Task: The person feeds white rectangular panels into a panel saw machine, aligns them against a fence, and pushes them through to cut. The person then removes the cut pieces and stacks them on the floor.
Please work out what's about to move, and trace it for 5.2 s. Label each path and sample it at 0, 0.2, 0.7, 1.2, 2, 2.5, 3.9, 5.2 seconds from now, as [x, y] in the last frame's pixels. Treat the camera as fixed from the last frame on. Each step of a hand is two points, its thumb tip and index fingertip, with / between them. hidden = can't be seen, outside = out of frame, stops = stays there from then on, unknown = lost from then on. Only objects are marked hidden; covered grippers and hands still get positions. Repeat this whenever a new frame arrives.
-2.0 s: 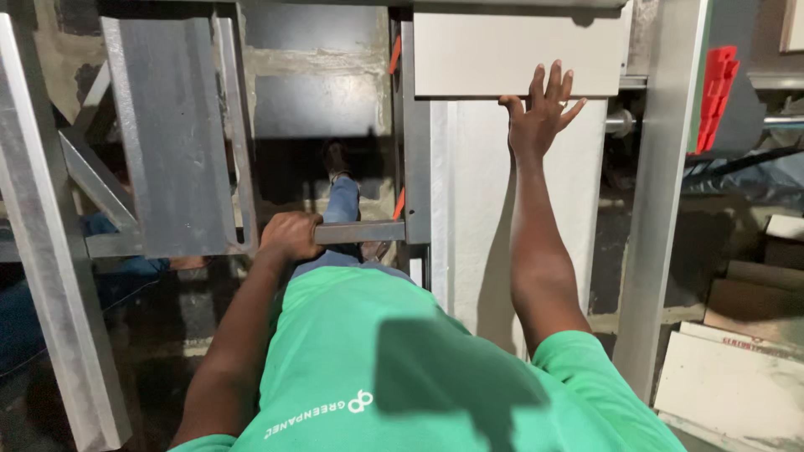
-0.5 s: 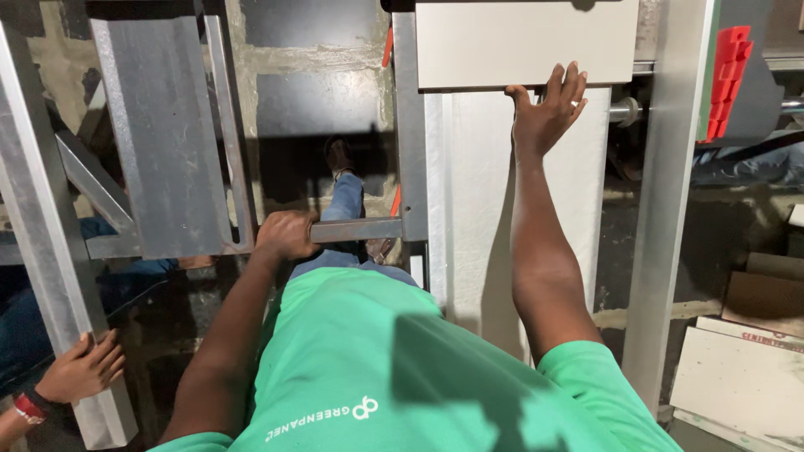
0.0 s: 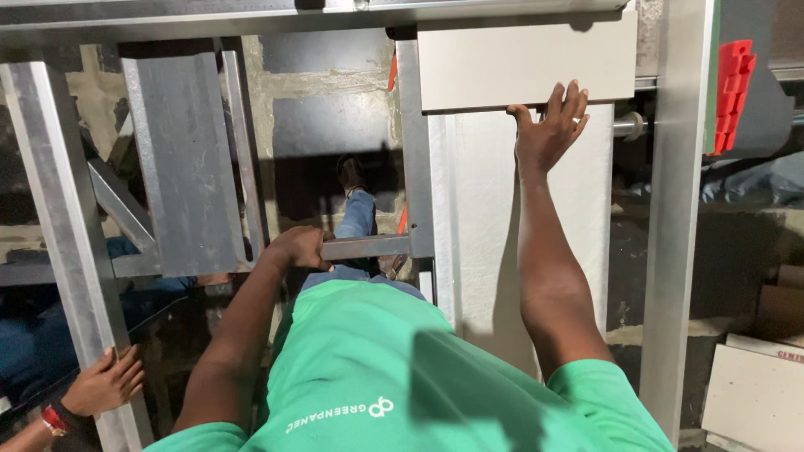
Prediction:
white rectangular panel: [528, 63] [527, 64] [519, 66] [511, 76] [513, 76] [469, 72] [451, 181] [464, 208]
metal sliding saw table with frame: [487, 226] [487, 226] [487, 226] [487, 226] [487, 226] [488, 229] [496, 230] [508, 236]
right hand: [507, 106]/[558, 87] [508, 106]/[557, 88] [501, 106]/[552, 88] [501, 106]/[552, 87] [502, 105]/[553, 87] [463, 115]/[494, 99] [486, 241]/[516, 235] [522, 302]/[522, 303]

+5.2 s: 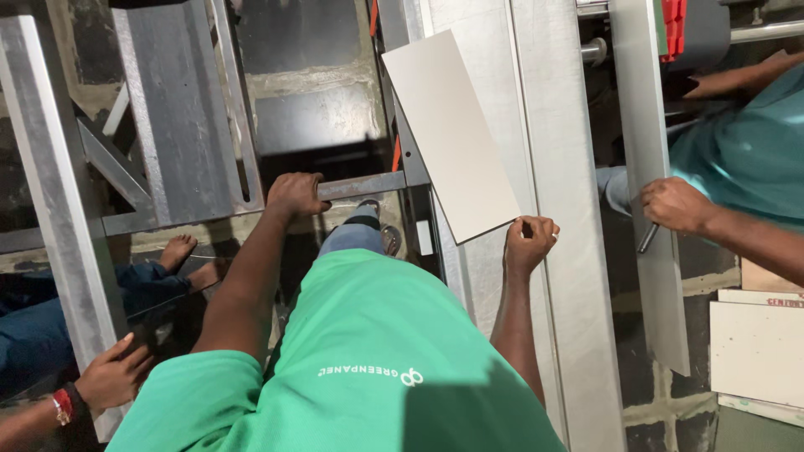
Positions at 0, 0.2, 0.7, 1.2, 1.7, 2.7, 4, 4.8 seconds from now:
white rectangular panel: [451, 136] [452, 135] [454, 136] [454, 136] [454, 131] [505, 96] [577, 65] [579, 8]
metal sliding saw table with frame: [496, 157] [497, 155] [497, 155] [497, 155] [497, 155] [491, 159] [495, 154] [476, 77]
left hand: [326, 210]/[321, 182] [327, 209]/[322, 181] [326, 208]/[322, 185] [327, 208]/[322, 181] [325, 208]/[321, 181] [330, 206]/[323, 187] [339, 201]/[320, 187] [324, 134]/[307, 116]
right hand: [518, 223]/[518, 223] [520, 221]/[519, 223] [518, 225]/[518, 226] [541, 227]/[542, 229] [445, 147]/[432, 127] [490, 151]/[494, 130] [558, 90]/[548, 78] [552, 16]/outside

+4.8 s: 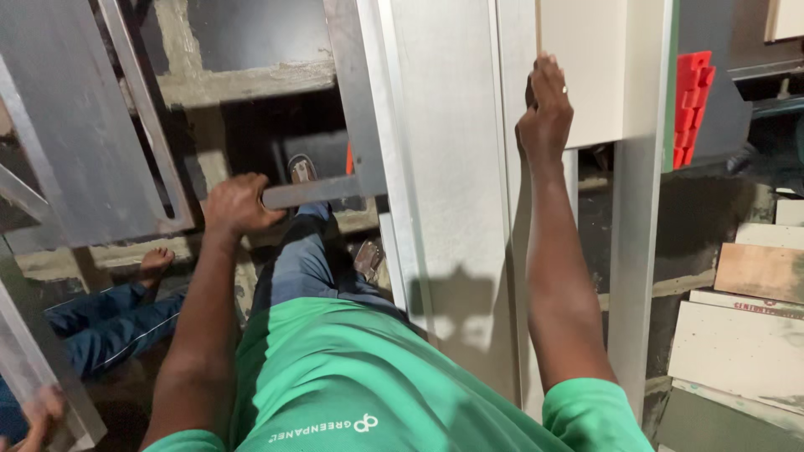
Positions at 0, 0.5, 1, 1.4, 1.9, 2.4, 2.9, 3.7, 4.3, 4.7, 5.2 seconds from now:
white rectangular panel: [582, 60] outside outside outside outside outside outside outside outside [497, 35] outside
metal sliding saw table with frame: [455, 157] [436, 13] outside outside outside outside outside outside [427, 65] [414, 107] [417, 111]
left hand: [284, 213]/[264, 190] [256, 91]/[229, 65] outside outside outside outside outside outside [303, 70]/[285, 87] [293, 113]/[275, 118] [289, 121]/[273, 122]
right hand: [546, 95]/[532, 67] outside outside outside unknown

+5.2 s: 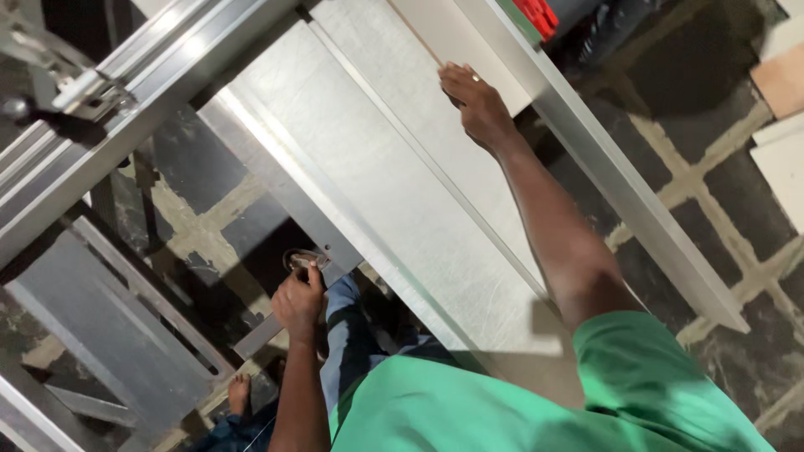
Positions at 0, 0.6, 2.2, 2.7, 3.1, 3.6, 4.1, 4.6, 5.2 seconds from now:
white rectangular panel: [465, 44] [474, 54] hidden hidden hidden outside stops
metal sliding saw table with frame: [402, 203] [405, 208] [360, 143] [361, 107] [365, 104] [316, 48] outside outside outside
left hand: [313, 264]/[303, 271] [314, 264]/[305, 270] [261, 205]/[250, 216] [263, 171]/[259, 193] [271, 167]/[268, 189] [221, 113]/[227, 143] [176, 65]/[191, 98] [162, 51]/[181, 84] [189, 80]/[202, 107]
right hand: [465, 90]/[441, 82] [435, 88]/[421, 77] unknown

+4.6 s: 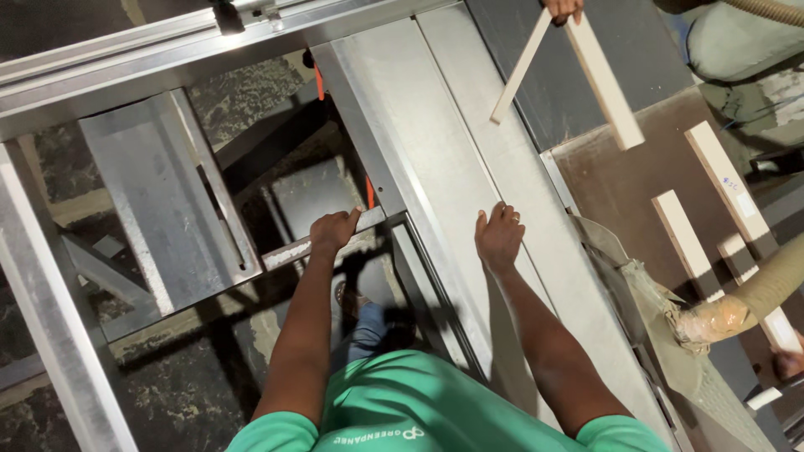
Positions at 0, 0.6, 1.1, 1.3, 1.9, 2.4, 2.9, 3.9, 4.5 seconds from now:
metal sliding saw table with frame: [450, 176] [459, 194] [478, 240] [488, 259] [529, 341] [557, 394] [575, 442] outside outside
left hand: [357, 208]/[349, 224] [368, 233]/[357, 246] [391, 284]/[378, 291] [402, 310]/[388, 316] [452, 412]/[428, 401] outside outside outside outside
right hand: [483, 213]/[502, 208] [500, 246]/[517, 251] [523, 298]/[540, 301] [536, 326]/[552, 330] [581, 419]/[599, 416] outside outside outside outside

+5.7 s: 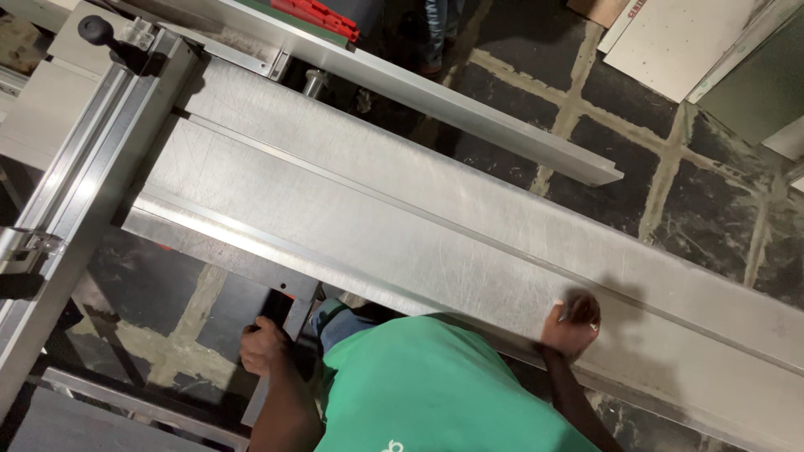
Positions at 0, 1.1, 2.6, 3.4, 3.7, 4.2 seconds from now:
left hand: [258, 319]/[257, 330] [260, 317]/[260, 329] [260, 318]/[260, 333] [260, 316]/[263, 332] [262, 320]/[263, 334] [263, 295]/[264, 306]

